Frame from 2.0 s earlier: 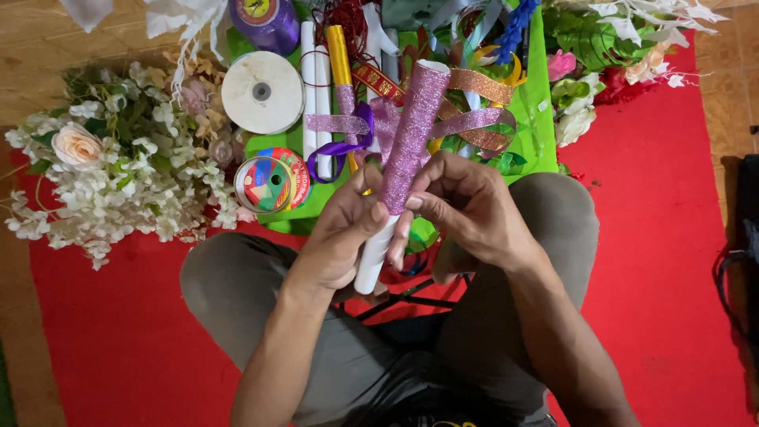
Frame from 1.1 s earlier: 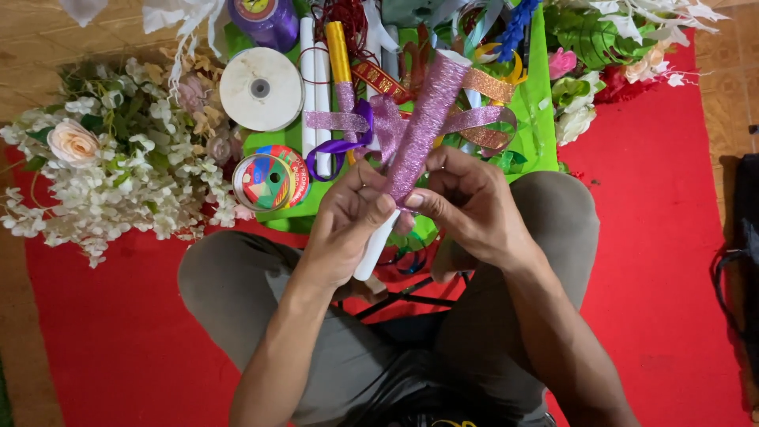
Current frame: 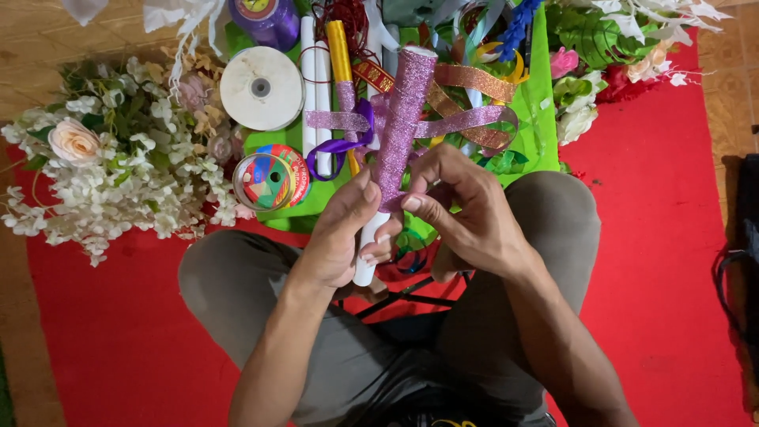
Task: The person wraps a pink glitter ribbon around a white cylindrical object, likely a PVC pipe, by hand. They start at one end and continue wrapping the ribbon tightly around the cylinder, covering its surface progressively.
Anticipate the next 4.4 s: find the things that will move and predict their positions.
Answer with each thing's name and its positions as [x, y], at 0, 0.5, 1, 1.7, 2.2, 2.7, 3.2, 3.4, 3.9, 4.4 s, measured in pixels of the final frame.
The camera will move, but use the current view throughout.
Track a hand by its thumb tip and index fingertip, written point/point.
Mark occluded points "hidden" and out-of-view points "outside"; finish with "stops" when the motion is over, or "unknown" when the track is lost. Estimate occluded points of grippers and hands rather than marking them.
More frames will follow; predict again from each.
left hand: [374, 181]/[405, 172] [369, 178]/[400, 172] [369, 172]/[390, 171] [383, 173]/[416, 210] [367, 173]/[405, 200] [367, 176]/[399, 222] [371, 174]/[404, 214] [384, 177]/[412, 206] [366, 171]/[401, 210] [364, 170]/[401, 201]
right hand: [402, 196]/[410, 197] [406, 214]/[416, 208] [410, 208]/[419, 208] [387, 204]/[389, 212] [390, 196]/[398, 195] [392, 205]/[403, 204] [385, 207]/[385, 200] [397, 193]/[401, 182] [389, 198]/[397, 197] [390, 199]/[394, 188]

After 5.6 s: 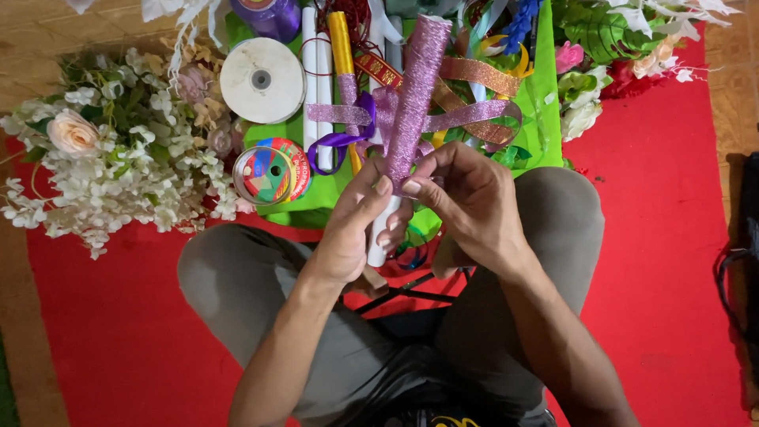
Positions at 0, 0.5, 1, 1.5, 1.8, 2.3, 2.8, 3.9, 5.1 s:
white tube wrapped in pink glitter ribbon: [404, 141] [399, 143] [396, 145] [395, 148] [394, 151] [398, 157] [417, 137] [396, 134] [399, 139]
left hand: [388, 178]/[402, 178] [380, 174]/[408, 175] [384, 176]/[414, 181] [384, 180]/[412, 188] [382, 185]/[409, 196] [382, 192]/[411, 206] [382, 176]/[410, 200] [379, 174]/[414, 200] [381, 169]/[415, 182]
right hand: [392, 187]/[401, 182] [386, 189]/[390, 174] [396, 187]/[409, 182] [393, 191]/[404, 189] [395, 191]/[409, 189] [392, 193]/[392, 187] [402, 172]/[412, 161] [400, 177]/[412, 182] [396, 179]/[393, 176]

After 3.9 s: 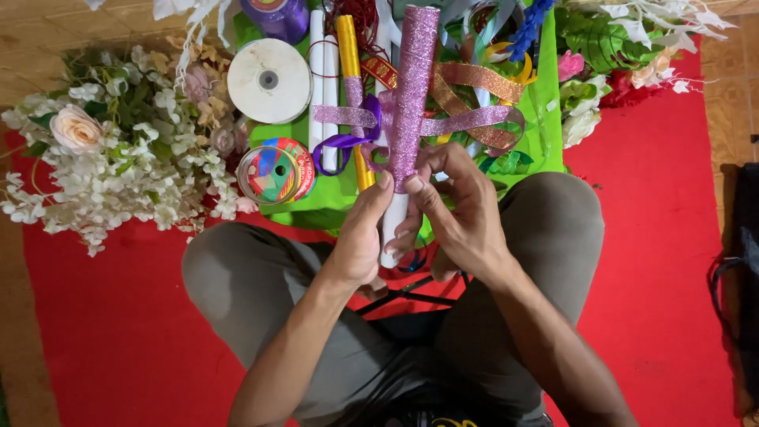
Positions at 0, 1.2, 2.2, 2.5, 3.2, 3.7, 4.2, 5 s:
left hand: [387, 175]/[421, 201] [391, 170]/[423, 183] [392, 174]/[426, 186] [393, 176]/[427, 184] [395, 179]/[424, 184] [389, 180]/[422, 183] [388, 184]/[418, 181] [392, 178]/[425, 189]
right hand: [410, 178]/[420, 183] [404, 179]/[402, 177] [415, 182]/[412, 183] [412, 182]/[411, 182] [417, 175]/[414, 175] [413, 174]/[406, 172] [420, 173]/[409, 172] [432, 170]/[407, 176]

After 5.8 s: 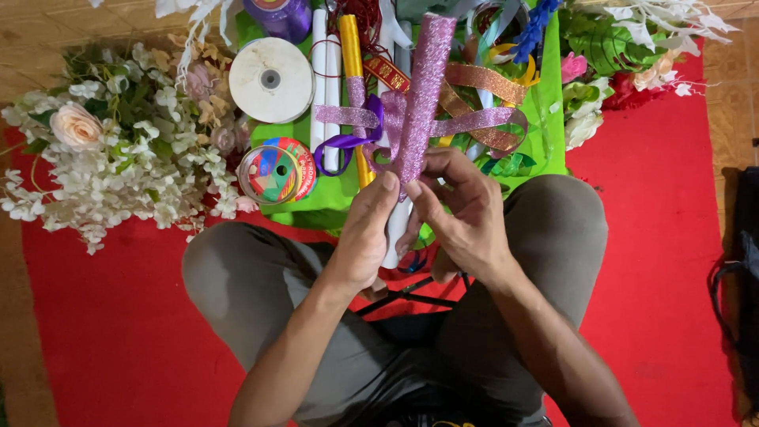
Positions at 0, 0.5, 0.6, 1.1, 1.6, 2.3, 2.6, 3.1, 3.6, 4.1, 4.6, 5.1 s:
left hand: [391, 177]/[422, 197] [392, 174]/[422, 199] [392, 172]/[421, 194] [390, 172]/[426, 185] [397, 182]/[424, 195] [400, 182]/[427, 193] [392, 182]/[420, 201] [402, 187]/[426, 194] [398, 181]/[421, 182] [390, 177]/[420, 181] [390, 177]/[420, 179] [417, 194]/[403, 181]
right hand: [410, 183]/[410, 173] [422, 168]/[395, 163] [416, 168]/[407, 203] [411, 171]/[398, 194] [422, 168]/[385, 167] [413, 175]/[385, 170] [415, 177]/[385, 161] [421, 177]/[397, 181] [452, 188]/[423, 168] [434, 187]/[403, 169] [432, 192]/[400, 172] [427, 194]/[407, 163]

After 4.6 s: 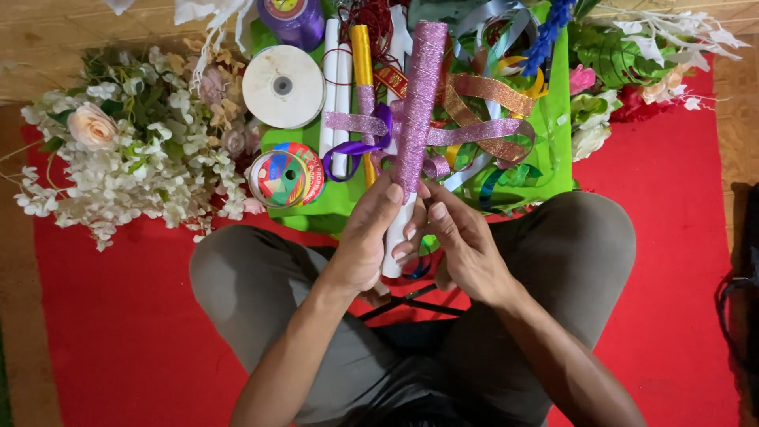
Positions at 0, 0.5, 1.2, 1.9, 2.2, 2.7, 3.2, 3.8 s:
white tube wrapped in pink glitter ribbon: [412, 149] [428, 160] [402, 140] [412, 188] [395, 208] [405, 208] [399, 216] [392, 220]
left hand: [397, 186]/[427, 189] [423, 204]/[409, 190] [396, 187]/[399, 183] [404, 258]/[443, 239] [405, 244]/[427, 228] [412, 254]/[411, 230] [417, 258]/[414, 230] [416, 258]/[389, 229]
right hand: [438, 202]/[407, 181] [433, 204]/[414, 173] [420, 222]/[419, 180] [445, 267]/[433, 298] [423, 290]/[416, 256] [440, 267]/[397, 273] [427, 287]/[397, 276] [404, 297]/[405, 278]

